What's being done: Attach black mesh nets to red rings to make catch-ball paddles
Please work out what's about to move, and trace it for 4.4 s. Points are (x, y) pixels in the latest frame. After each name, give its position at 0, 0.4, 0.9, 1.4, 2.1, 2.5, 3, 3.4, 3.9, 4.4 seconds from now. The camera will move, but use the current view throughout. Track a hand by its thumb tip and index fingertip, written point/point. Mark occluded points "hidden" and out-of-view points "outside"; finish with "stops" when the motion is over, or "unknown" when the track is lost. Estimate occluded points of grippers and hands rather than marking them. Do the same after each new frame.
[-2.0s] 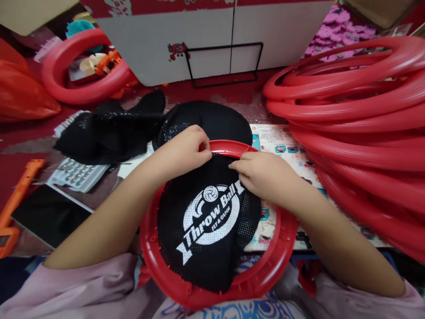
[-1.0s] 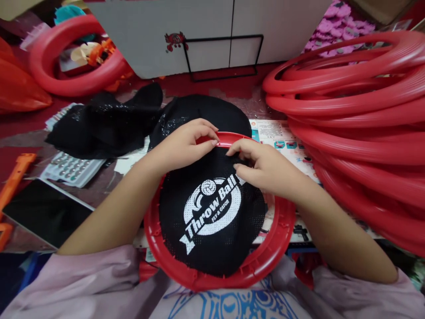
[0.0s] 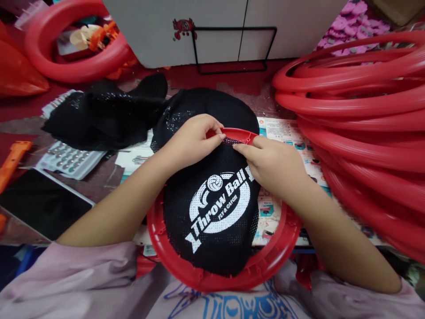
red plastic ring with pegs: (224, 211) (229, 213) (231, 214) (231, 214) (230, 213) (229, 218) (225, 217) (222, 217) (230, 209) (231, 210)
black Throw Ball mesh net: (214, 206) (223, 210) (226, 212) (226, 211) (225, 209) (224, 214) (220, 216) (218, 215) (225, 208) (228, 208)
left hand: (222, 136)/(218, 141) (216, 141)/(214, 145) (230, 147)/(230, 149) (226, 141)/(223, 147) (222, 141)/(220, 146) (217, 144)/(216, 150) (225, 147)/(225, 148) (223, 152)/(222, 151) (223, 141)/(218, 146) (220, 138)/(218, 143)
right hand: (249, 154)/(235, 148) (251, 155)/(240, 152) (242, 151)/(240, 143) (243, 152)/(238, 154) (242, 147)/(239, 152) (245, 154)/(236, 152) (240, 174)/(247, 177) (250, 168)/(243, 165) (248, 157)/(234, 152) (245, 152)/(235, 147)

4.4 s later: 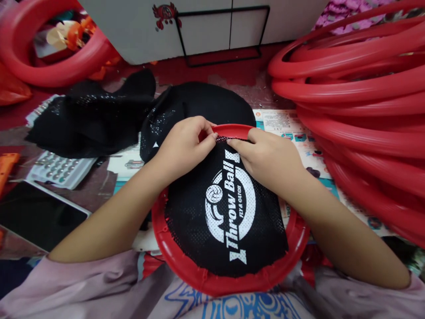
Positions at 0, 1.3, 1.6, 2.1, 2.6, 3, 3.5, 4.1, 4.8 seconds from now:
black Throw Ball mesh net: (227, 208) (227, 208) (226, 211) (229, 207) (232, 206) (238, 201) (236, 204) (236, 206) (235, 208)
left hand: (214, 135)/(211, 141) (224, 149)/(232, 139) (217, 146)/(225, 142) (205, 151)/(207, 129) (226, 139)/(224, 145) (226, 140)/(222, 143) (221, 134)/(216, 143) (222, 136)/(217, 146) (228, 145)/(236, 140)
right hand: (241, 149)/(230, 143) (242, 135)/(240, 145) (240, 148)/(238, 153) (248, 165)/(241, 150) (245, 145)/(246, 153) (243, 141)/(238, 144) (243, 137)/(247, 147) (247, 139)/(249, 151) (248, 133)/(248, 144)

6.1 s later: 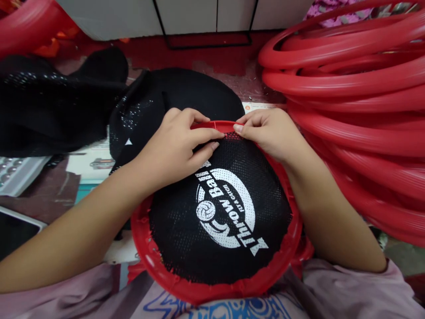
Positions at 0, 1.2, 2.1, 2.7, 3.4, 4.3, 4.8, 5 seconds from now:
left hand: (214, 145)/(223, 136) (203, 138)/(210, 123) (218, 129)/(211, 135) (214, 129)/(208, 136) (213, 129)/(210, 135) (214, 130)/(210, 133) stops
right hand: (234, 129)/(243, 141) (242, 137)/(256, 144) (244, 131)/(242, 140) (246, 130)/(244, 141) (241, 126)/(240, 136) (241, 135)/(251, 146) (239, 134)/(245, 142) (239, 133)/(244, 141)

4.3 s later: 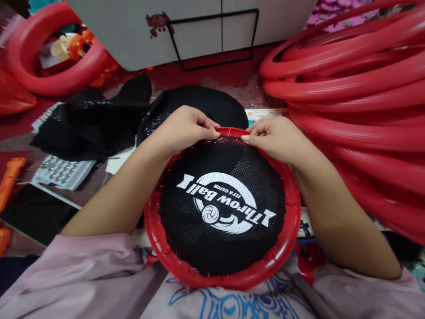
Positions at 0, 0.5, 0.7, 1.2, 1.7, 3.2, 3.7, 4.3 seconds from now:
red plastic ring with pegs: (222, 208) (218, 207) (218, 207) (215, 201) (211, 205) (214, 204) (208, 215) (219, 211)
black Throw Ball mesh net: (222, 206) (218, 205) (218, 205) (215, 198) (210, 201) (213, 200) (209, 207) (220, 198)
left hand: (218, 136)/(215, 138) (219, 135)/(215, 137) (220, 135)/(214, 137) (209, 131)/(204, 134) (234, 139)/(236, 143) (239, 133)/(235, 138) (86, 164)/(78, 179) (145, 221)/(167, 207)
right hand: (243, 139)/(252, 148) (241, 138)/(247, 145) (241, 137)/(246, 144) (254, 132)/(263, 140) (254, 150)/(254, 157) (263, 143)/(266, 150) (270, 73)/(298, 61) unknown

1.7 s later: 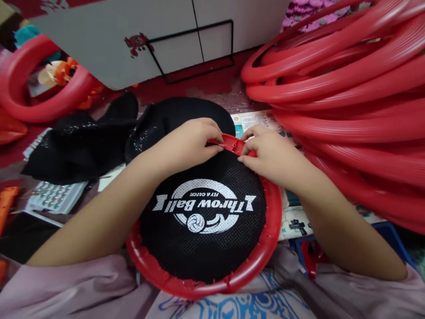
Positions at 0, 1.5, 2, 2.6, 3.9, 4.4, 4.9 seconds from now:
red plastic ring with pegs: (204, 214) (207, 213) (201, 226) (212, 220) hidden hidden hidden
black Throw Ball mesh net: (203, 211) (206, 210) (201, 217) (212, 207) hidden hidden hidden
left hand: (220, 147)/(224, 150) (227, 140)/(223, 145) (73, 190)/(65, 206) (137, 239)/(161, 221) unknown
right hand: (243, 155)/(243, 161) (251, 147)/(253, 154) (248, 80)/(274, 66) unknown

